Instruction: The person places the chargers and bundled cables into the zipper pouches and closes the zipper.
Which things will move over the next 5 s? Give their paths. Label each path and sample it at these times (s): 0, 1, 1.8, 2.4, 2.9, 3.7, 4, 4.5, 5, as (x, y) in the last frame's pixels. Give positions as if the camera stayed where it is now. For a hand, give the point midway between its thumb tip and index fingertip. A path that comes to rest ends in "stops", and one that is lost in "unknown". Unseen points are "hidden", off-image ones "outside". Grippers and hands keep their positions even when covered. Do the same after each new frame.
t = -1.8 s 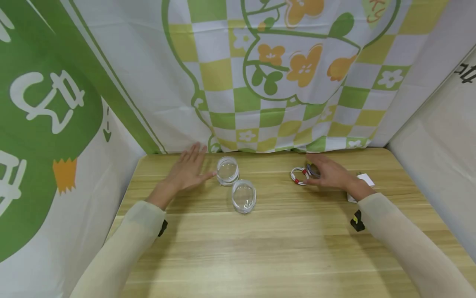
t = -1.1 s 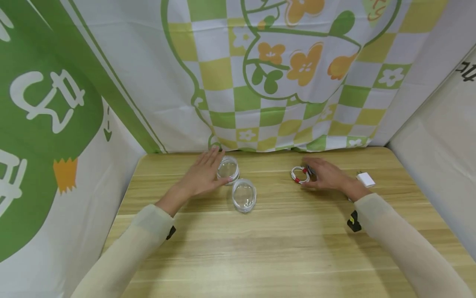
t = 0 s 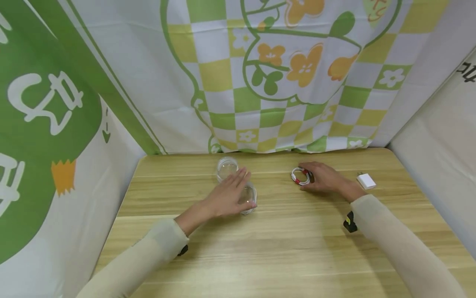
coiled white cable with red ties: (300, 176) (300, 176) (300, 176) (300, 176) (299, 176) (290, 179) (288, 179) stops
right hand: (292, 175) (291, 176) (291, 175) (291, 176) (291, 175) (282, 177) (279, 178) stops

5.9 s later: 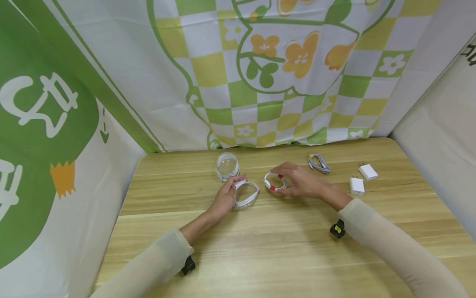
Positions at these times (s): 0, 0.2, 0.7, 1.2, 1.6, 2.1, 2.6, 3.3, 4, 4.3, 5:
coiled white cable with red ties: (275, 182) (272, 184) (268, 187) (265, 189) (263, 190) (258, 193) (256, 195) (255, 197) (254, 195) stops
right hand: (266, 181) (263, 183) (259, 187) (256, 188) (255, 189) (249, 192) (247, 195) (245, 196) (245, 194) stops

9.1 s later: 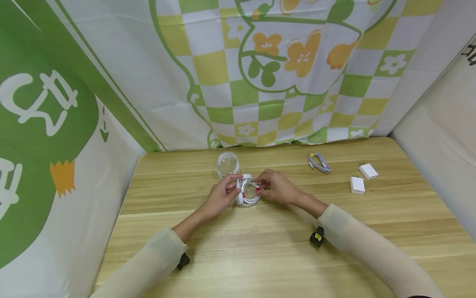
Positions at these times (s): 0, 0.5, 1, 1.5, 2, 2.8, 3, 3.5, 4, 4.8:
right hand: (249, 187) (254, 183) (268, 177) (286, 175) (302, 174) (324, 173) (328, 173) (338, 176) (341, 179) (340, 182)

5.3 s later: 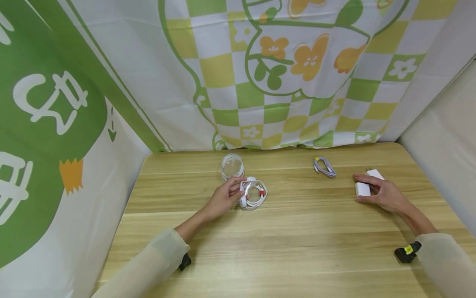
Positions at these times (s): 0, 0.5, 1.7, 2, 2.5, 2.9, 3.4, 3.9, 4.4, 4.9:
white charger block: (363, 190) (363, 190) (350, 184) (342, 182) (333, 181) (326, 182) (317, 181) (307, 184) (299, 186) (290, 189)
right hand: (345, 187) (345, 188) (333, 183) (325, 181) (317, 180) (311, 180) (303, 181) (293, 184) (284, 186) (276, 190)

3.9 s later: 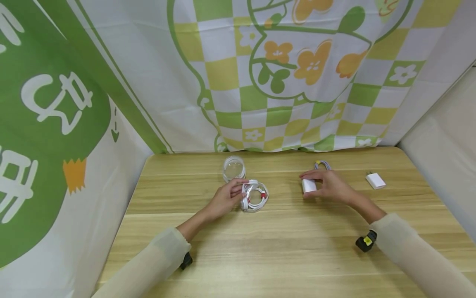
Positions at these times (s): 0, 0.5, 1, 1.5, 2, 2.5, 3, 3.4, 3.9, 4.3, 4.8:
white charger block: (309, 186) (301, 188) (292, 191) (285, 194) (278, 194) (272, 195) (270, 194) (267, 194) (265, 194) stops
right hand: (294, 187) (286, 189) (278, 192) (270, 195) (264, 194) (259, 195) (256, 194) (254, 194) (251, 194) stops

